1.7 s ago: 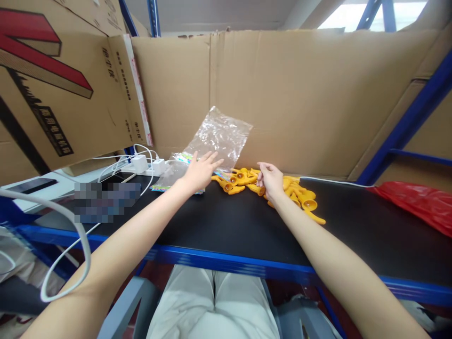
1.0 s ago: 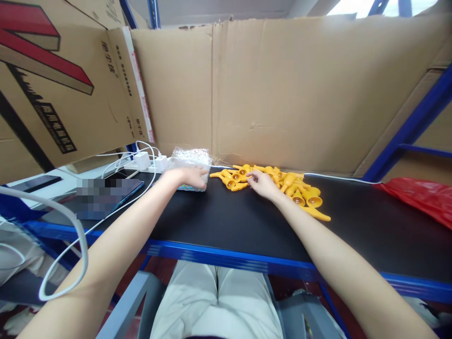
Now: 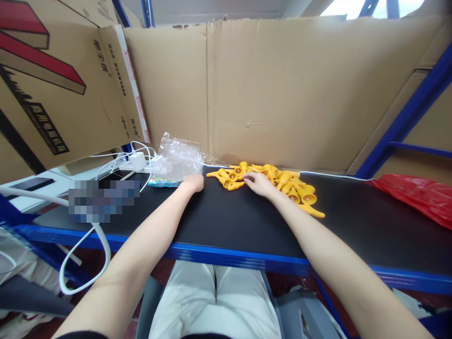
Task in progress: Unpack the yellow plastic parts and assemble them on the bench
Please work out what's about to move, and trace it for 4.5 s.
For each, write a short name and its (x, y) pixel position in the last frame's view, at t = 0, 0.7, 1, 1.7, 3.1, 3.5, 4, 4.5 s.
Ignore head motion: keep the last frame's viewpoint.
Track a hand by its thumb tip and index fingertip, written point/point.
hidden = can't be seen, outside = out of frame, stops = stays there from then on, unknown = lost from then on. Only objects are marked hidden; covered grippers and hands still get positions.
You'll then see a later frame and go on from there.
yellow T-handle corkscrew: (217, 175) (217, 175) (221, 175) (226, 174) (227, 171) stops
left hand: (201, 182)/(201, 182) (208, 178)/(205, 178) (215, 182)/(222, 176) (217, 174)/(221, 175) (226, 170)/(228, 169) stops
right hand: (245, 180)/(241, 180) (243, 183)/(240, 182) (243, 183)/(240, 183) (242, 179)/(239, 180) (236, 175)/(236, 167) stops

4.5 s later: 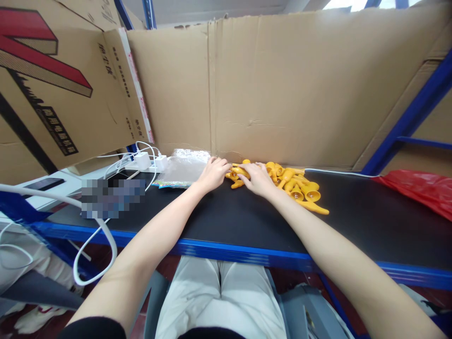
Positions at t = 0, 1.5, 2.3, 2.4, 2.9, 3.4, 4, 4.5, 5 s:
yellow T-handle corkscrew: (232, 169) (216, 174) (216, 173) hidden hidden hidden hidden hidden hidden
yellow bell-shaped cap: (241, 170) (247, 172) (246, 173) (246, 173) hidden hidden hidden hidden (300, 149)
left hand: (226, 170)/(231, 170) (212, 178)/(218, 174) (215, 175)/(212, 177) (217, 175)/(217, 177) (219, 178)/(219, 173) (212, 175)/(217, 171) (216, 176)/(216, 176) (214, 175)/(217, 172) (211, 175)/(215, 173)
right hand: (239, 174)/(237, 168) (245, 176)/(243, 171) (244, 177)/(243, 171) (244, 177)/(243, 171) (236, 182)/(232, 174) (239, 184)/(237, 180) (241, 183)/(240, 178) (241, 183)/(241, 180) (300, 144)/(305, 144)

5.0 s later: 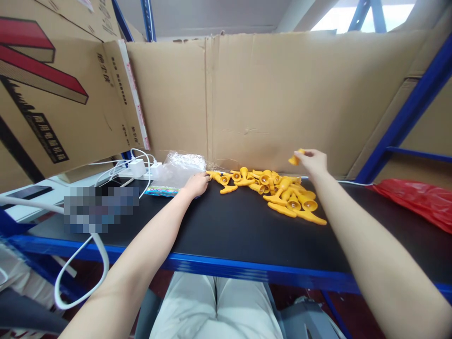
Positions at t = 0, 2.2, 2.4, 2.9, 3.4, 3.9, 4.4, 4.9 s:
yellow bell-shaped cap: (295, 158) (302, 175) stops
yellow T-handle corkscrew: (228, 189) (228, 189) (228, 189) (228, 189) (229, 191) (231, 198) (229, 198) (229, 177)
yellow bell-shaped cap: hidden hidden hidden hidden hidden (238, 191) (236, 189) (240, 179)
left hand: (207, 183)/(211, 180) (221, 185)/(226, 182) (215, 189)/(221, 178) (202, 187)/(208, 183) (201, 186)/(205, 183) (209, 184)/(212, 180) (231, 193)/(228, 194) (218, 182)/(228, 181)

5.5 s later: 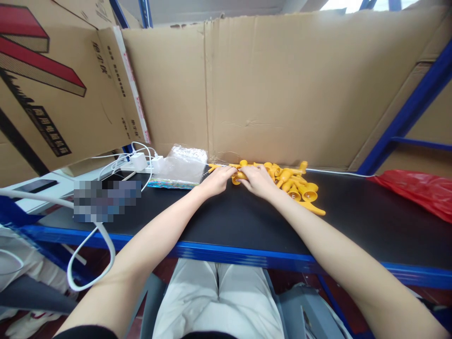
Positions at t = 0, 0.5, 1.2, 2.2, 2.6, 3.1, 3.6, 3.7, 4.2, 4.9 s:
yellow T-handle corkscrew: (232, 172) (233, 172) (230, 170) (210, 169) (210, 159) (218, 159) (215, 165) (216, 168) (218, 169) (214, 167)
yellow bell-shaped cap: (241, 174) (241, 175) (238, 173) (246, 166) (245, 174) (246, 176) (245, 175) (244, 175) (245, 176) (268, 155)
left hand: (228, 177)/(237, 177) (226, 176)/(237, 174) (222, 173)/(230, 174) (203, 169)/(211, 169) (206, 162)/(212, 160) (216, 168)/(221, 164) (209, 176)/(219, 171) (210, 175)/(217, 174) (214, 174)/(218, 172) (215, 178)/(218, 176)
right hand: (239, 179)/(239, 175) (241, 179)/(241, 174) (238, 177)/(238, 173) (247, 171)/(246, 167) (244, 178)/(244, 176) (245, 180)/(243, 177) (245, 181)/(244, 178) (244, 181)/(244, 178) (244, 181)/(243, 178) (265, 157)/(267, 153)

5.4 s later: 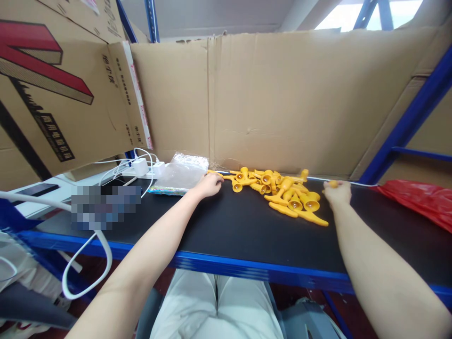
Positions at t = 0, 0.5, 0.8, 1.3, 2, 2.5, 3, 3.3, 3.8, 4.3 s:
yellow bell-shaped cap: (333, 185) (322, 186) (319, 183) (313, 177) stops
yellow bell-shaped cap: (237, 186) (237, 186) (237, 186) (237, 186) (237, 186) (237, 186) (237, 186) (239, 188) (243, 182) (240, 177)
left hand: (219, 183)/(224, 183) (220, 183)/(225, 183) (222, 185)/(227, 186) (217, 183)/(221, 184) (211, 181)/(211, 183) (214, 180)/(214, 182) (211, 188)/(213, 187) (211, 189)/(214, 186) (218, 184)/(223, 178) (227, 177)/(229, 174)
right hand: (324, 183)/(332, 181) (316, 190)/(321, 192) (314, 190)/(315, 190) (311, 187)/(310, 187) unknown

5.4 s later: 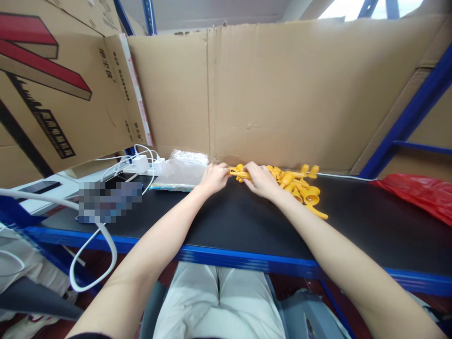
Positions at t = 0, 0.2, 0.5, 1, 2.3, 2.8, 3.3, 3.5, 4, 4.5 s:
yellow T-handle corkscrew: (230, 171) (231, 172) (230, 172) (229, 171) (212, 161) (213, 165) (215, 169) stops
yellow bell-shaped cap: (242, 174) (240, 174) (242, 175) (241, 175) (243, 176) (242, 178) (242, 178) (253, 164) (331, 175) (327, 178)
left hand: (230, 174)/(230, 175) (230, 175)/(231, 176) (231, 175)/(231, 176) (228, 175)/(229, 176) (214, 169)/(218, 169) (213, 177)/(219, 167) (219, 180)/(221, 174) (216, 180)/(220, 175) (211, 179)/(218, 178) (216, 179)/(218, 177)
right hand: (243, 178)/(241, 172) (241, 177)/(240, 172) (242, 179)/(241, 174) (242, 178)/(239, 171) (244, 180)/(242, 175) (243, 181)/(240, 177) (242, 180)/(240, 176) (252, 167)/(252, 160) (329, 174)/(337, 174) (319, 184)/(322, 186)

